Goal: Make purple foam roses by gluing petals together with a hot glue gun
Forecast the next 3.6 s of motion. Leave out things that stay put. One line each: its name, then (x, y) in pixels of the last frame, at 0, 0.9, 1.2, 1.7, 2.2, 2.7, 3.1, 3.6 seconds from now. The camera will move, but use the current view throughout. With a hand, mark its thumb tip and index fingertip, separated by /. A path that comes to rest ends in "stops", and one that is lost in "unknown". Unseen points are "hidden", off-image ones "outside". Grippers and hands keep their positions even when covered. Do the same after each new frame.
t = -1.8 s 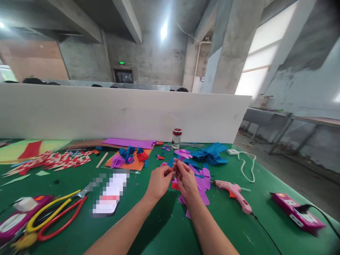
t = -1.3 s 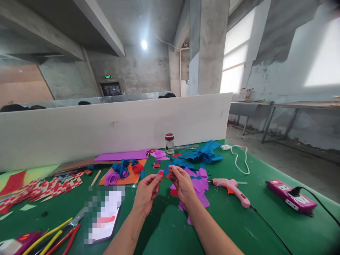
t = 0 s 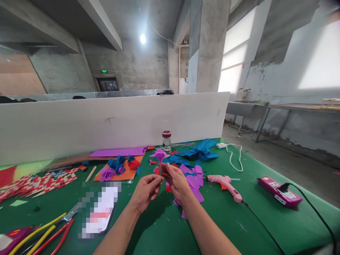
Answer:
purple foam rose: (160, 155) (165, 159) (165, 159) (166, 162) (163, 166) (163, 166) (162, 166) (164, 160)
right hand: (167, 164)/(162, 166) (165, 167)/(165, 168) (164, 167)/(163, 167) (163, 169)/(160, 169) (161, 171)/(157, 174) (161, 172)/(157, 174) (161, 172)/(157, 174) (162, 169)/(160, 168)

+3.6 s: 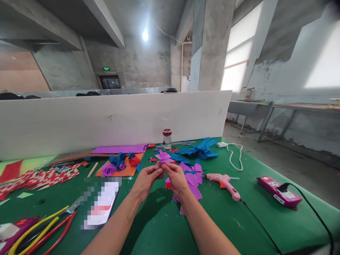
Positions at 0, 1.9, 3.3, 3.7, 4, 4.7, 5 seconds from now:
purple foam rose: (164, 157) (161, 159) (149, 162) (142, 160) (149, 163) (155, 172) (159, 167)
left hand: (164, 170)/(164, 171) (134, 209)/(134, 201) (143, 171)/(145, 172) (150, 172)/(148, 172) (154, 175)/(153, 176) (153, 178)/(154, 178) (155, 178)/(156, 178)
right hand: (161, 166)/(159, 165) (161, 167)/(159, 169) (153, 174)/(154, 179) (161, 171)/(159, 168) (154, 172)/(153, 173) (156, 174)/(151, 174) (158, 171)/(155, 171)

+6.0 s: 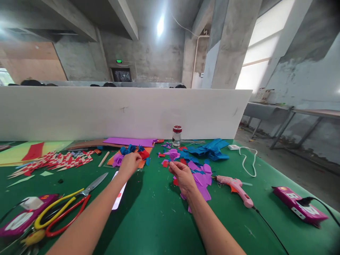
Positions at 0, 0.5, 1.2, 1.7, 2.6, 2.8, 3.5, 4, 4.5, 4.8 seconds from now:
purple foam rose: (173, 154) (176, 153) (178, 161) (175, 160) (175, 159) (174, 157) (171, 155) (176, 154) (168, 160) (163, 157)
red foam rose: (144, 154) (143, 146) (160, 160) (156, 157) (156, 159) (155, 156) (145, 146) (142, 155) stops
left hand: (143, 162)/(144, 165) (139, 155)/(140, 157) (163, 165)/(164, 166) (163, 165)/(162, 164) (163, 166)/(162, 167) (164, 166)/(162, 166) (141, 157)/(142, 159) (160, 159)/(160, 161) (168, 167)/(170, 167) (165, 164)/(165, 164)
right hand: (170, 164)/(169, 165) (173, 161)/(172, 163) (179, 167)/(173, 164) (177, 166)/(173, 165) (174, 166)/(171, 165) (169, 164)/(168, 164) (170, 162)/(169, 165) (172, 162)/(172, 163) (168, 167)/(170, 176) (166, 170)/(167, 176)

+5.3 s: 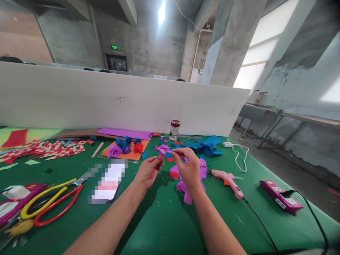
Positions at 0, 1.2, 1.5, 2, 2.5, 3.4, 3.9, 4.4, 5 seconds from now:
purple foam rose: (164, 150) (168, 156) (168, 157) (163, 158) (162, 149) (167, 154) (170, 155) stops
left hand: (164, 157)/(163, 158) (169, 162)/(167, 165) (169, 163)/(167, 165) (162, 162)/(162, 166) (161, 157)/(160, 158) (167, 160)/(167, 163) stops
right hand: (173, 153)/(172, 154) (174, 150)/(175, 157) (173, 151)/(175, 150) (172, 157)/(169, 161) (168, 156)/(169, 155) (173, 152)/(175, 157) (174, 153)/(175, 156) (173, 155)/(174, 158) (179, 152)/(178, 156)

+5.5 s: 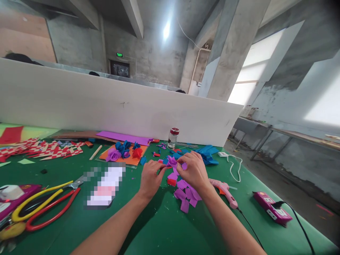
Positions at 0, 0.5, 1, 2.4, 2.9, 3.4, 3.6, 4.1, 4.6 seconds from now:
purple foam rose: (172, 162) (171, 160) (159, 162) (167, 158) (168, 156) (168, 155) (169, 156) (169, 156) (170, 159)
left hand: (167, 167)/(167, 168) (163, 164)/(165, 162) (161, 161)/(160, 157) (168, 165)/(167, 167) (164, 148)/(167, 148) (164, 152)/(168, 152) (164, 152)/(167, 154) (165, 151)/(169, 155) (158, 146)/(162, 141)
right hand: (180, 163)/(178, 165) (181, 159)/(182, 162) (171, 162)/(166, 161) (165, 164)/(164, 163) (167, 162)/(166, 167) (166, 163)/(166, 168) (167, 163)/(166, 168) (166, 163)/(166, 168) (173, 162)/(170, 163)

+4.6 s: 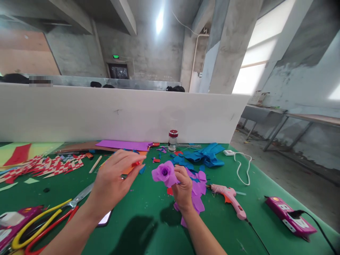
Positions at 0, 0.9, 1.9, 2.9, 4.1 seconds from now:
purple foam rose: (165, 173) (166, 187) (162, 179) (167, 163) (154, 192)
left hand: (143, 167)/(148, 160) (143, 183)/(147, 195) (146, 174)/(143, 173) (167, 173)/(172, 168) (155, 183)/(157, 186)
right hand: (168, 176)/(165, 176) (165, 183)/(162, 184) (165, 181)/(161, 184) (172, 172)/(168, 173) (157, 190)/(155, 194)

